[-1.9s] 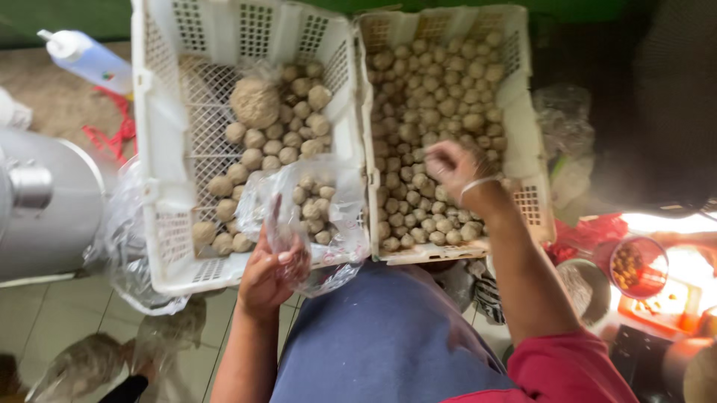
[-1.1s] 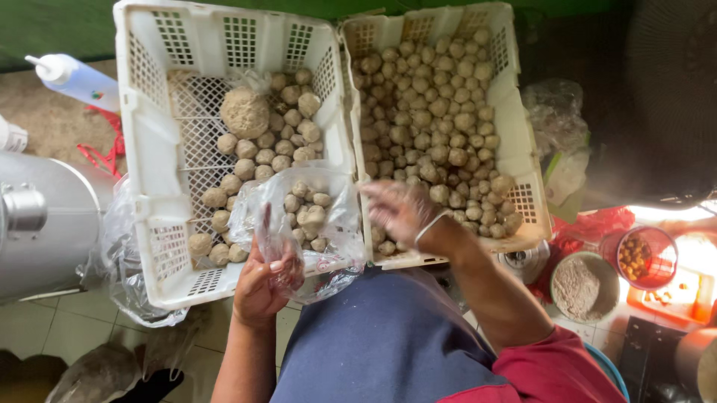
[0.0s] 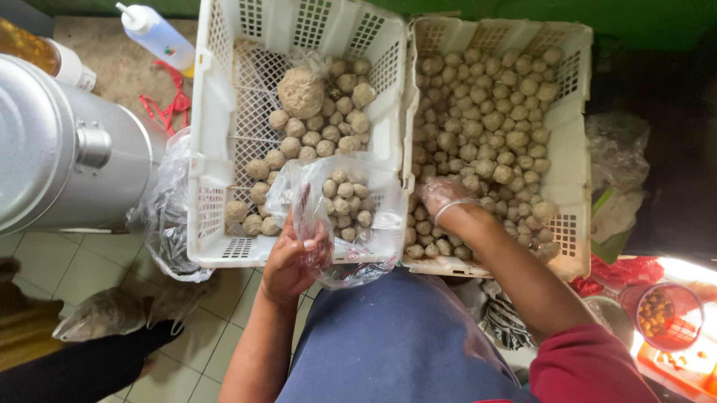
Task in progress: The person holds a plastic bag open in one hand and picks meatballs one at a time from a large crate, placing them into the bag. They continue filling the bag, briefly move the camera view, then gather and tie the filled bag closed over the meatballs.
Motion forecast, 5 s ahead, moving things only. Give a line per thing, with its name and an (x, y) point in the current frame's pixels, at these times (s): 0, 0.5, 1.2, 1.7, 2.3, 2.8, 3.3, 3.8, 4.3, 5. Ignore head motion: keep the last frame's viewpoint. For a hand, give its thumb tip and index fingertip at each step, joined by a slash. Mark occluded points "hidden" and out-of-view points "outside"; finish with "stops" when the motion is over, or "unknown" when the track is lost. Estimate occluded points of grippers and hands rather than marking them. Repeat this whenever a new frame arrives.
clear plastic bag: (342, 217) (332, 216) (334, 208) (322, 209) (315, 212) (337, 215) (336, 216) stops
small beige meatball: hidden hidden hidden (488, 174) (354, 212) hidden hidden hidden hidden hidden
left hand: (313, 244)/(310, 186) (303, 241)/(297, 184) (298, 230)/(291, 172) (301, 230)/(297, 167) (301, 240)/(299, 178) (298, 244)/(294, 187) (296, 244)/(289, 187) (299, 246)/(296, 188) stops
right hand: (433, 197)/(428, 198) (389, 215)/(376, 189) (445, 190)/(440, 188) (499, 152)/(493, 140) (356, 234)/(347, 207) (494, 78)/(534, 48) (444, 153)/(465, 128) (470, 172)/(467, 156) (456, 188)/(456, 181) (463, 184)/(462, 176)

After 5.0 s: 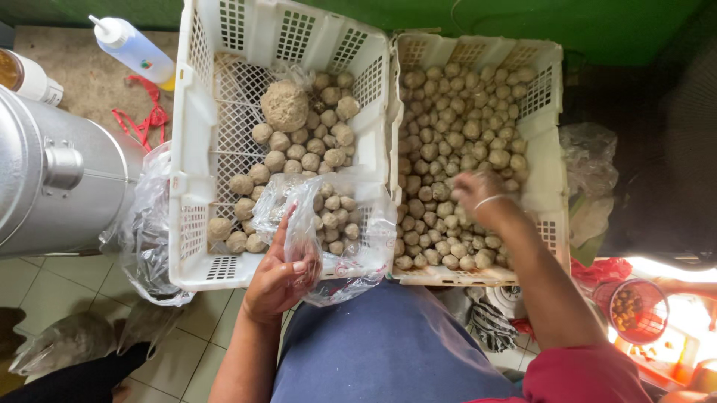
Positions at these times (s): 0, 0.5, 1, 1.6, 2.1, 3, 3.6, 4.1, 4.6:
right hand: (454, 192)/(453, 184) (461, 215)/(457, 207) (393, 236)/(386, 219) (432, 178)/(421, 160) (368, 238)/(350, 213) (379, 238)/(362, 207) (444, 175)/(445, 171) (387, 231)/(374, 213) (439, 137)/(437, 129)

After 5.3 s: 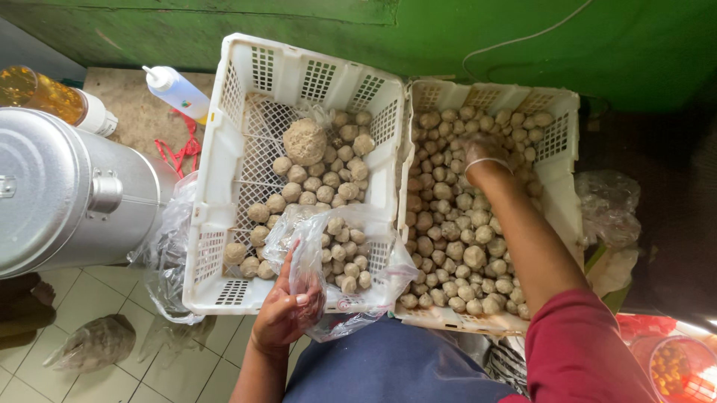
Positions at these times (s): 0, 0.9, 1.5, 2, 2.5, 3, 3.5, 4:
clear plastic bag: (338, 266) (320, 264) (333, 263) (333, 261) (330, 263) (327, 264) (329, 263) (321, 264)
small beige meatball: hidden hidden hidden hidden (398, 237) (373, 276) (402, 263) (360, 254)
left hand: (303, 300)/(300, 237) (309, 294)/(313, 232) (302, 291)/(318, 242) (297, 292)/(307, 242) (304, 289)/(311, 234) (308, 293)/(317, 235) (311, 293)/(318, 234) (308, 292)/(311, 232)
right hand: (472, 162)/(463, 140) (360, 274)/(357, 246) (499, 246)/(482, 230) (466, 239)/(458, 233) (403, 229)/(393, 232) (378, 266)/(365, 263) (412, 255)/(397, 248) (367, 243)/(355, 236)

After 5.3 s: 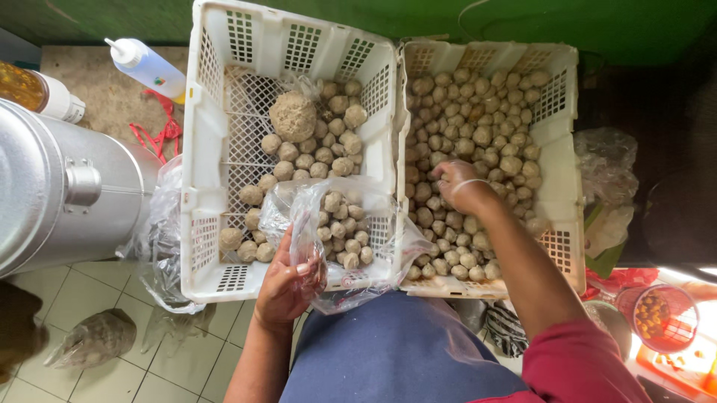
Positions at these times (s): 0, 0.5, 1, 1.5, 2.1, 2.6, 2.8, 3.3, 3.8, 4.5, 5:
small beige meatball: hidden hidden (457, 189) (341, 228) hidden hidden hidden hidden hidden hidden hidden
right hand: (441, 185)/(435, 173) (410, 161)/(406, 155) (449, 196)/(440, 179) (365, 235)/(348, 219) (445, 153)/(443, 143) (387, 184)/(379, 172) (427, 137)/(423, 123) (443, 171)/(435, 170) (422, 131)/(419, 124) (393, 170)/(382, 158) (437, 150)/(425, 138)

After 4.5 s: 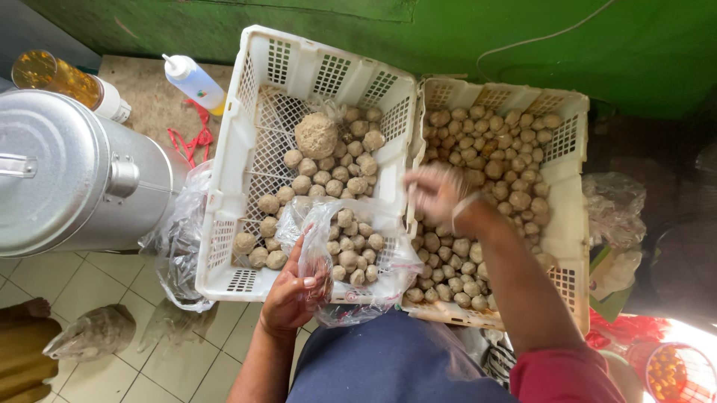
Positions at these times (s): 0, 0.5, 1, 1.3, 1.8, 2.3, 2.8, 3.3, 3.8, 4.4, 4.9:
right hand: (405, 195)/(396, 183) (450, 181)/(439, 168) (393, 238)/(382, 221) (475, 184)/(471, 178) (463, 186)/(459, 186) (377, 262)/(358, 240) (435, 178)/(423, 159) (413, 194)/(406, 183) (432, 188)/(432, 172) (432, 146)/(429, 141) (420, 211)/(409, 201)

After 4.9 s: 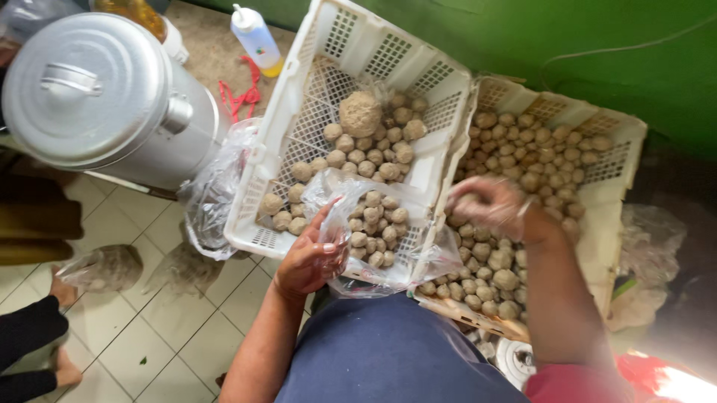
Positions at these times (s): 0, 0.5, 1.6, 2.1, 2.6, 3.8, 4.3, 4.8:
clear plastic bag: (374, 233) (376, 235) (374, 238) (362, 242) (372, 240) (376, 236) stops
left hand: (330, 249)/(341, 198) (331, 251)/(344, 201) (326, 251)/(334, 202) (311, 254)/(313, 207) (324, 250)/(330, 201) (337, 252)/(349, 200) (333, 251)/(343, 200) (339, 254)/(347, 202)
right hand: (454, 207)/(443, 196) (470, 199)/(465, 186) (525, 143)/(566, 125) (457, 171)/(478, 168) (506, 193)/(505, 183) (475, 227)/(478, 220) (431, 212)/(426, 189) (484, 218)/(481, 212)

